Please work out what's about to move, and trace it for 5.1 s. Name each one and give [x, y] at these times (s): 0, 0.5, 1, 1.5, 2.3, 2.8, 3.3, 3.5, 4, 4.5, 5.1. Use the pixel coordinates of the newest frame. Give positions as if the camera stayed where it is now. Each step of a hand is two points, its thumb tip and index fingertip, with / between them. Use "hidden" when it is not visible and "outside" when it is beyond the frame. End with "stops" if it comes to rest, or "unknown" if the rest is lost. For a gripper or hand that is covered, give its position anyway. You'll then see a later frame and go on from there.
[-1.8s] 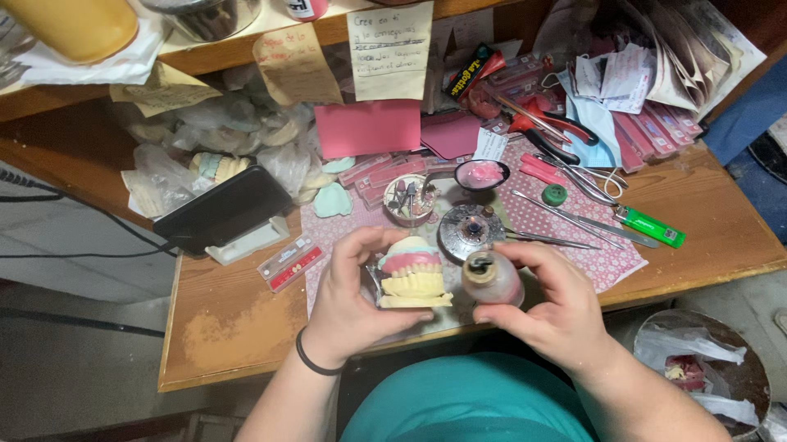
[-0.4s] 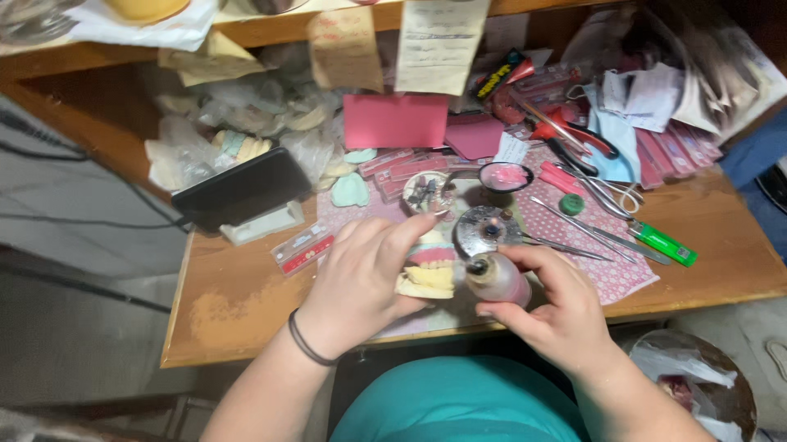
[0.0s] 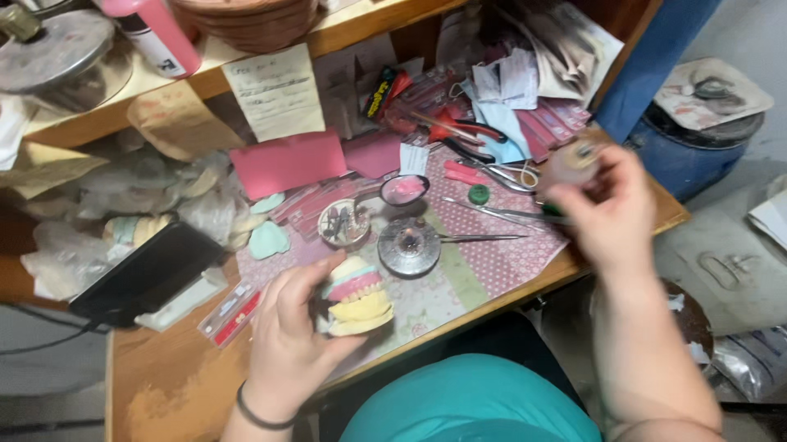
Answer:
dental model on metal articulator: [357, 296] [344, 306] [337, 314] [347, 309] [345, 306] [339, 303] [338, 304] [339, 309] [333, 320] stops
translucent pink torch bottle: [569, 169] [583, 162] [577, 163] stops
left hand: [375, 325]/[322, 268] [373, 331]/[302, 295] [360, 345]/[286, 316] [333, 347]/[302, 290] [334, 295]/[323, 260] [328, 280]/[300, 247] [332, 284]/[305, 253] [330, 295]/[315, 265] [323, 301]/[321, 275] stops
right hand: [548, 190]/[587, 156] [574, 176]/[593, 135] [432, 295]/[425, 269] [369, 339]/[353, 294] [369, 329]/[347, 286] [378, 335]/[355, 287] [375, 342]/[356, 285] [362, 340]/[345, 286] [330, 335]/[331, 280] [339, 309]/[337, 278] [333, 318]/[331, 280]

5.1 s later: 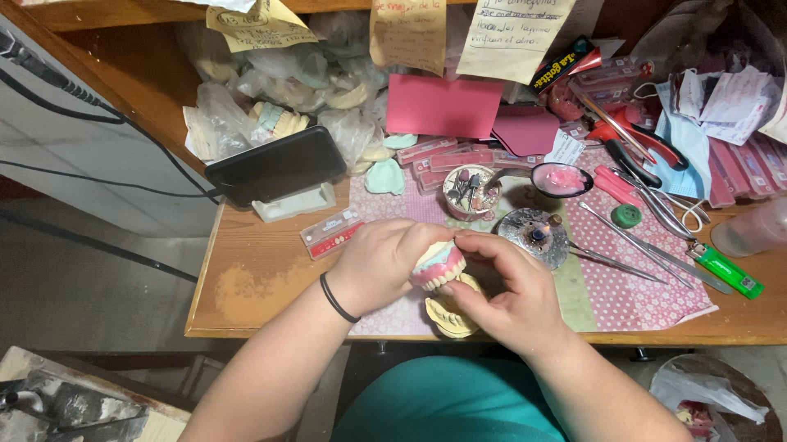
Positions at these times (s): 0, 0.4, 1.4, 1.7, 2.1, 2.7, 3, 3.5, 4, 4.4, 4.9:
dental model on metal articulator: [444, 282] [441, 270] [446, 275] [446, 278] [457, 268] [408, 304] [259, 267] [245, 262] stops
left hand: [441, 265]/[450, 235] [439, 257]/[430, 218] [433, 266]/[443, 226] [431, 255]/[452, 237] [414, 272]/[449, 228] [419, 364]/[391, 275] [285, 305]/[237, 252] [275, 303]/[204, 254] [444, 242]/[444, 190] [454, 113]/[443, 95] [411, 201]/[417, 166]
right hand: [447, 282]/[460, 245] [548, 265]/[546, 263] [464, 316]/[473, 240] [460, 325]/[468, 248] [463, 315]/[485, 246] [453, 352]/[466, 258] [455, 335]/[470, 256] [541, 292]/[565, 298] [531, 279]/[573, 217] [550, 277]/[606, 203] [664, 301]/[675, 273]

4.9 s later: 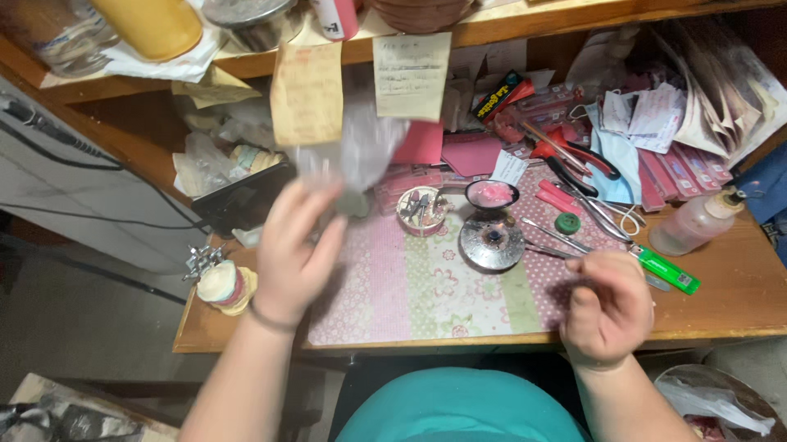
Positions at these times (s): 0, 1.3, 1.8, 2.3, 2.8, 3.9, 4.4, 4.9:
clear plastic bag: [350, 150] [349, 295] [360, 292] [336, 295] [335, 284] [331, 301] [377, 304] [393, 86]
crumpled handwritten paper note: hidden hidden hidden hidden [362, 296] hidden hidden [410, 269]
left hand: [341, 216]/[342, 187] [307, 314]/[313, 306] [325, 315]/[311, 305] [301, 293]/[309, 266] [335, 303]/[316, 266] [295, 323]/[294, 276] [367, 352]/[372, 309] [361, 102]/[356, 72]
right hand: [571, 292]/[584, 267] [383, 280]/[396, 262] [393, 255]/[388, 258] [360, 294]/[364, 290] [359, 313]/[365, 288] [351, 388]/[358, 251] [393, 306]/[396, 311] [477, 315]/[458, 299]

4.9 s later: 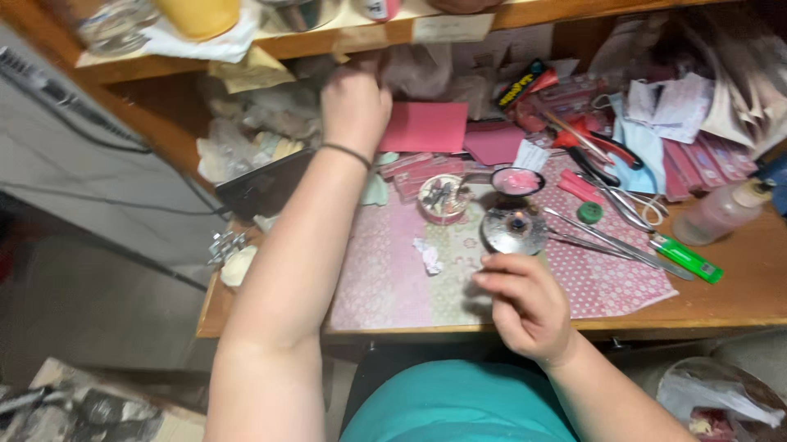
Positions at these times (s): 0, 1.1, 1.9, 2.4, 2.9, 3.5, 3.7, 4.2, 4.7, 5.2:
crumpled handwritten paper note: [428, 255] [428, 255] [428, 255] [428, 255] [436, 245] [425, 240] [432, 218] [406, 242] [400, 250] [400, 254]
square white paper slip: [530, 156] [524, 150] [478, 280] [479, 282] [479, 282] [479, 282] [479, 282] hidden hidden hidden
orange pen with clear cap: [572, 131] [572, 131] [572, 131] [552, 116] [551, 118] [544, 121] [601, 78] [441, 241] [431, 232] [426, 241]
left hand: [380, 87]/[376, 56] [419, 167]/[424, 142] [417, 219]/[420, 215] [411, 228]/[429, 227] [416, 240]/[415, 239] [414, 228]/[424, 223] [413, 225]/[410, 216] [400, 251]/[389, 250] [399, 264]/[386, 264] [395, 261]/[386, 234]
right hand: [501, 294]/[483, 279] [522, 168]/[544, 141] [496, 313]/[476, 278] [572, 156]/[588, 141] [564, 151]/[574, 131] [558, 138]/[572, 133] [601, 106]/[609, 101] [413, 250]/[407, 232] [407, 250]/[400, 230] [397, 268]/[398, 241]

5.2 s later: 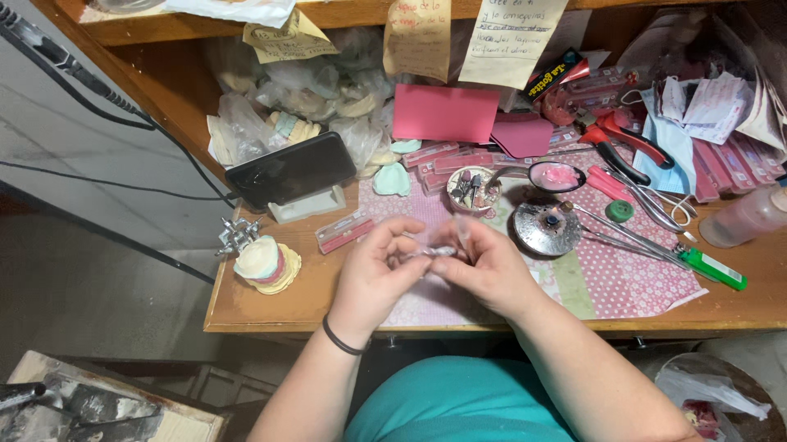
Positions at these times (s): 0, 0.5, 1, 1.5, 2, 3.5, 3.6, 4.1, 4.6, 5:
crumpled handwritten paper note: [434, 253] [427, 270] [441, 254] [444, 244] [436, 246] [426, 255] [422, 255] [420, 246] [409, 252] [409, 252]
orange pen with clear cap: [464, 241] [474, 236] [505, 224] [506, 226] [493, 229] [484, 254] [477, 257] [645, 278] [620, 315] [554, 301]
left hand: [431, 260]/[422, 231] [426, 250]/[416, 243] [427, 254]/[421, 258] [434, 265]/[437, 238] [428, 269]/[428, 221] [423, 269]/[417, 257] [426, 272]/[421, 243] [418, 261]/[420, 226] [519, 325]/[537, 308] [515, 353]/[504, 353]
right hand: [431, 268]/[431, 239] [439, 259]/[443, 246] [459, 243]/[465, 240] [463, 242]/[481, 241] [453, 256]/[452, 232] [453, 257]/[440, 254] [451, 259]/[431, 244] [640, 275]/[575, 264] [579, 298]/[572, 280] [534, 310]/[533, 302]

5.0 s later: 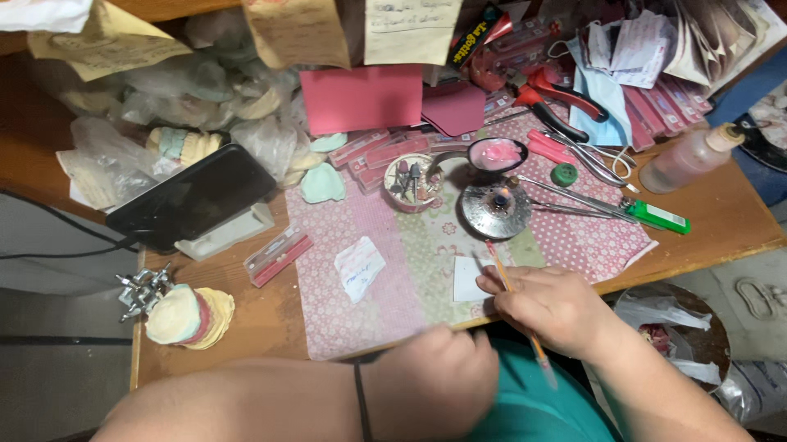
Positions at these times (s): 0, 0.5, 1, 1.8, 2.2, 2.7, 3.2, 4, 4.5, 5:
square white paper slip: [471, 279] [409, 279] [393, 276] [400, 275] stops
orange pen with clear cap: [521, 314] [502, 295] [453, 255] [458, 265] [459, 265] [461, 260] [463, 260] [465, 257] [464, 256] [477, 261]
left hand: [489, 376]/[478, 370] [451, 381]/[446, 380] [444, 343]/[449, 314] [441, 348]/[454, 308] [442, 350]/[456, 311] stops
right hand: [500, 311]/[498, 302] [465, 264]/[454, 237] [410, 269]/[408, 264] [407, 276]/[416, 277] [408, 276]/[420, 277] [412, 265]/[424, 266] [414, 266]/[425, 267] [418, 262]/[428, 264] [421, 262]/[429, 262] [414, 262]/[430, 266]

